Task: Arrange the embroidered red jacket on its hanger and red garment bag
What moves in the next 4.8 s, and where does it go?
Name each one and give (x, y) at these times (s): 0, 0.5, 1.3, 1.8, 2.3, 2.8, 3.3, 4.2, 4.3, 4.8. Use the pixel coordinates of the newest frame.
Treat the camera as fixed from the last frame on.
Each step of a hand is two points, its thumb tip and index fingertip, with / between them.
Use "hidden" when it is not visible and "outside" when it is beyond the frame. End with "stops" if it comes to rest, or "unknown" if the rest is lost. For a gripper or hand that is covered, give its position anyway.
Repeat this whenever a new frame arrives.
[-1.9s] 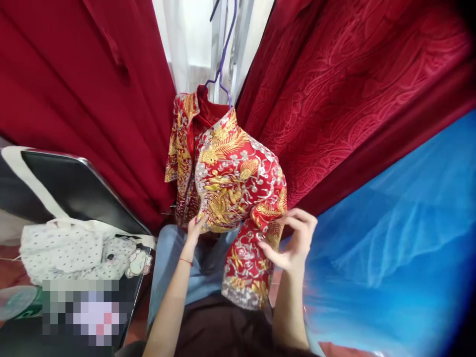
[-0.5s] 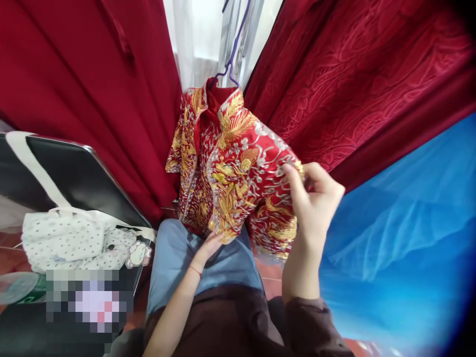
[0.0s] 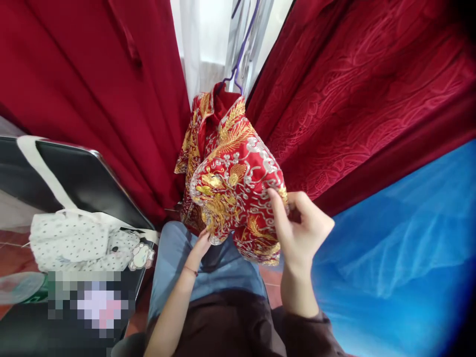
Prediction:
red and gold embroidered jacket: (225, 174) (225, 167) (217, 157) (211, 156) (212, 158) (213, 153) (214, 150) stops
purple hanger: (236, 69) (236, 69) (238, 66) (241, 68) (246, 88) stops
left hand: (214, 227)/(214, 226) (207, 203)/(205, 201) (207, 200)/(198, 197) (203, 188)/(202, 188) (208, 206)/(206, 211) (196, 214)/(193, 213) (206, 222)/(203, 220) (213, 224)/(211, 220) (214, 224)/(212, 220) (210, 222)/(209, 219)
right hand: (269, 189)/(279, 208) (258, 189)/(270, 188) (256, 146)/(271, 124) (242, 143)/(256, 123) (234, 205)/(231, 211) (216, 215)/(217, 218) (218, 226)/(218, 228) (215, 226)/(214, 229) (215, 225)/(214, 227) (223, 221)/(224, 220)

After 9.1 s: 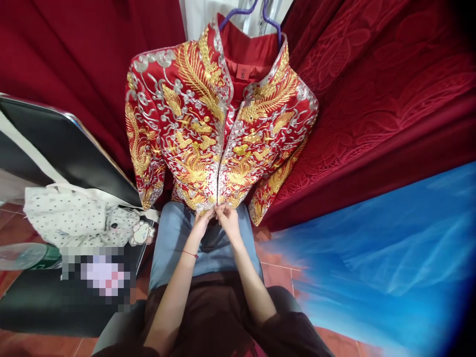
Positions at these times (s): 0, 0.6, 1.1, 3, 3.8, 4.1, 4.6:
red and gold embroidered jacket: (222, 127) (223, 125) (223, 129) (222, 131) (221, 130) (224, 132) (223, 139)
left hand: (215, 208)/(211, 204) (215, 211)/(212, 210) (211, 207)/(213, 207) (215, 212)/(212, 214) (218, 202)/(216, 208) (213, 176)/(214, 177) (218, 177)/(219, 178)
right hand: (215, 205)/(217, 212) (215, 205)/(217, 212) (216, 203)/(217, 210) (217, 199)/(214, 201) (224, 170)/(220, 173) (220, 173)/(217, 176) (222, 175)/(220, 175)

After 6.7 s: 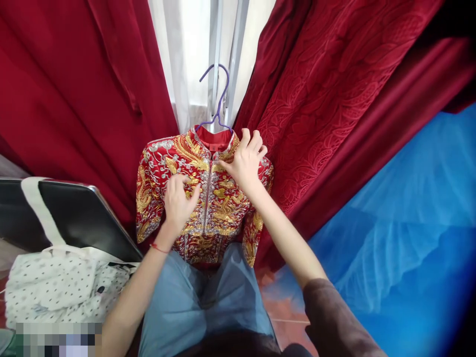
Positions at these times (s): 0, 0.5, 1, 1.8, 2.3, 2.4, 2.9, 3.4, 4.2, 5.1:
left hand: (199, 186)/(191, 181) (195, 136)/(183, 146) (192, 135)/(185, 145) (185, 132)/(183, 151) (187, 135)/(184, 149) (187, 135)/(184, 148) (188, 136)/(184, 150) (186, 134)/(184, 151) (218, 166)/(214, 156) (213, 149)/(215, 149)
right hand: (217, 156)/(238, 129) (224, 141)/(230, 147) (227, 140)/(230, 146) (234, 139)/(232, 146) (230, 141)/(233, 148) (230, 141)/(233, 147) (229, 142)/(234, 149) (235, 143)/(234, 146) (233, 148)/(232, 149) (232, 151)/(227, 133)

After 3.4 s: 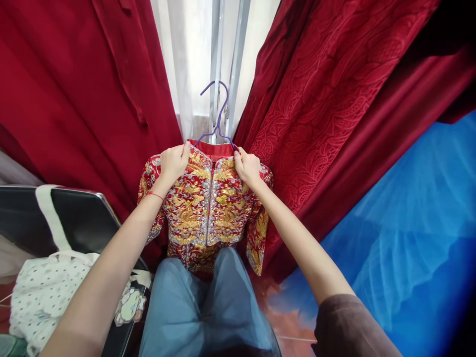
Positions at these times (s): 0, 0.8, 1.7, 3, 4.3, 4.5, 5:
left hand: (188, 143)/(186, 159) (219, 174)/(216, 164) (213, 158)/(216, 157) (189, 151)/(182, 155) (191, 154)/(184, 159) stops
right hand: (236, 151)/(234, 154) (234, 156)/(233, 157) (232, 159)/(228, 142) (212, 172)/(218, 174) (217, 172)/(220, 175) (218, 168)/(218, 178) (215, 168)/(212, 175)

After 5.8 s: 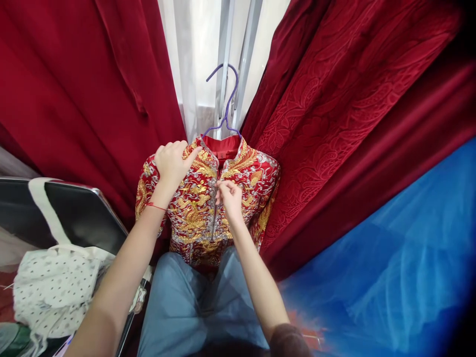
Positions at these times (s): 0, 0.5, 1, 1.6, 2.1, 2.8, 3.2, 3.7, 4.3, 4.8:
red and gold embroidered jacket: (211, 196) (211, 196) (211, 197) (212, 197) (210, 198) (212, 194) (208, 193) (226, 197) (238, 203) (239, 208)
left hand: (198, 147)/(187, 156) (198, 149)/(188, 156) (197, 148)/(185, 155) (199, 149)/(187, 155) (197, 149)/(186, 155) (200, 170)/(173, 143) (160, 150)/(159, 139) (152, 134)/(153, 133) (203, 129)/(200, 149) (196, 139)/(192, 143)
right hand: (218, 183)/(216, 188) (214, 224)/(214, 230) (218, 245)/(218, 249) (237, 147)/(238, 145) (221, 153)/(234, 139) (221, 149)/(234, 143) (224, 147)/(232, 142) (226, 148)/(230, 144) (232, 150)/(232, 147) (235, 157)/(238, 153)

